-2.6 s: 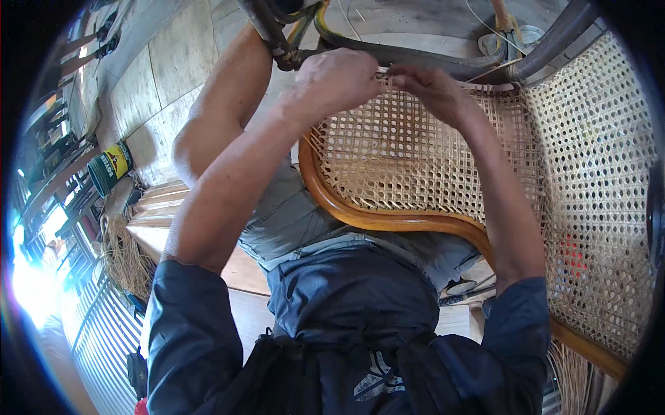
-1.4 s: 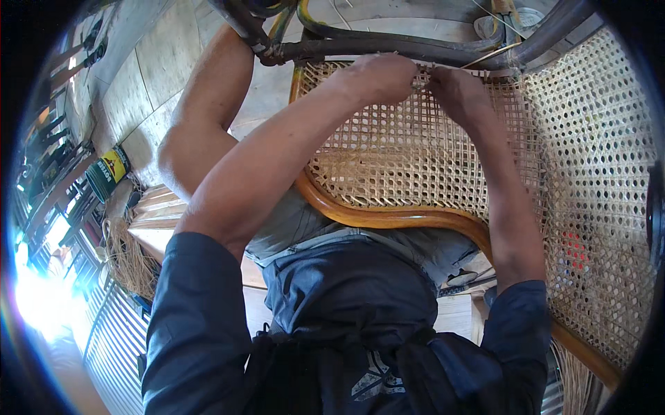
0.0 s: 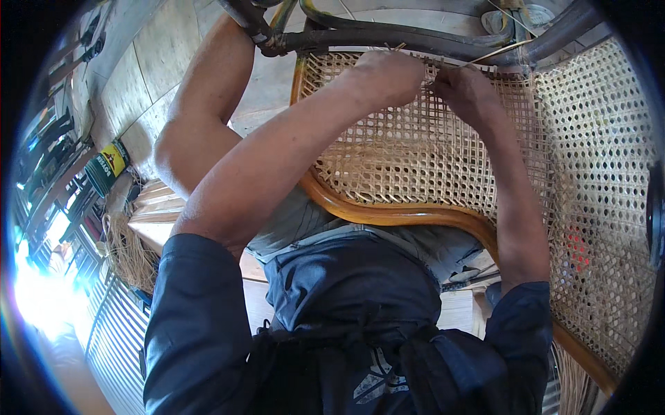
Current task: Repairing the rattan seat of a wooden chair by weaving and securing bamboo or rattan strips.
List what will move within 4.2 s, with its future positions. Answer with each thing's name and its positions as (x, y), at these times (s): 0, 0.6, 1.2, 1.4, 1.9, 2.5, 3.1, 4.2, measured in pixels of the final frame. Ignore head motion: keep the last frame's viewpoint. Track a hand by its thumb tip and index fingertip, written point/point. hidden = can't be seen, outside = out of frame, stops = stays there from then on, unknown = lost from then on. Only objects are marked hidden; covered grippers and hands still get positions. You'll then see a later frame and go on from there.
small metal weaving tool: hidden hidden (379, 99) (424, 68) (350, 144) (323, 161) (377, 274) (435, 68)
thin rattan strip: (428, 85) (407, 91) (415, 91) (451, 70) (383, 122) (362, 134) (363, 212) (335, 145)
left hand: (403, 88)/(400, 85) (379, 95)/(363, 91) (378, 106)/(370, 100) (415, 92)/(413, 95) (346, 152)/(338, 154) (321, 171)/(316, 175) (369, 216)/(407, 226) (311, 159)/(293, 133)
right hand: (432, 87)/(438, 85) (428, 78)/(423, 64) (463, 82)/(463, 73) (472, 72)/(468, 62) (448, 79)/(456, 72) (449, 70)/(452, 68) (363, 287)/(377, 260) (454, 25)/(445, 19)

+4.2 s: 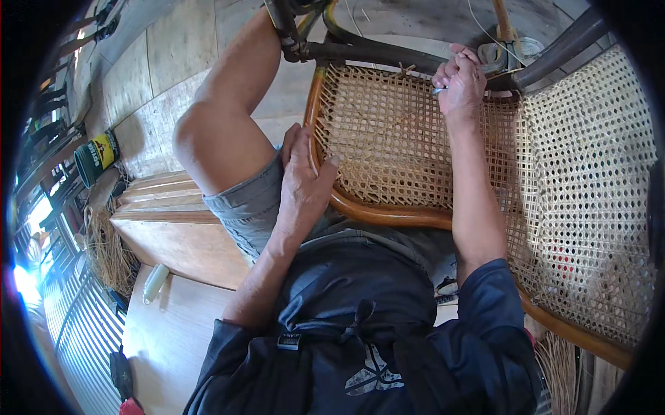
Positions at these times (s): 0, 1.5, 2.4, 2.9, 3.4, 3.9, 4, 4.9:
small metal weaving tool: (439, 89) hidden hidden (433, 115) (438, 120) (440, 127) (435, 130) (418, 160)
thin rattan strip: (348, 148) (330, 145) (323, 149) (325, 146) (325, 145) (323, 145) (322, 145) (392, 190)
left hand: (323, 160)/(309, 133) (337, 150)/(316, 123) (334, 150)/(316, 123) (335, 149)/(317, 121) (335, 149)/(317, 122) (335, 146)/(317, 120) (334, 146)/(316, 120) (415, 236)/(429, 211)
right hand: (460, 53)/(452, 48) (440, 48)/(427, 49) (449, 54)/(438, 57) (458, 73)/(446, 73) (469, 78)/(455, 77) (471, 84)/(456, 83) (470, 87)/(456, 87) (448, 217)/(434, 180)

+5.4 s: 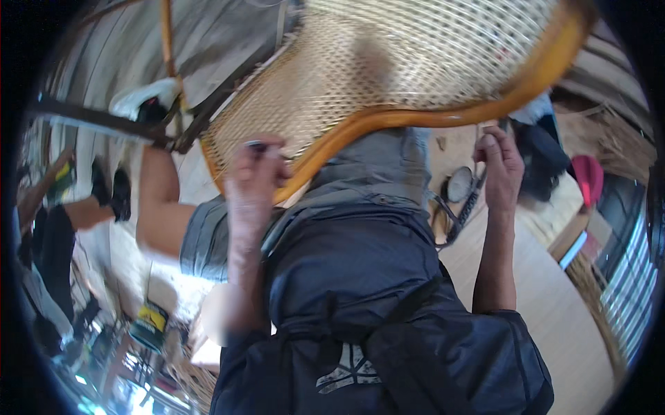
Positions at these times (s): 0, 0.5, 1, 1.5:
left hand: (276, 145)/(281, 143) (234, 80)/(237, 86) (258, 55)/(258, 79) (271, 59)/(271, 84)
right hand: (487, 140)/(480, 133) (482, 189)/(484, 188) (462, 182)/(465, 179) (447, 192)/(451, 184)

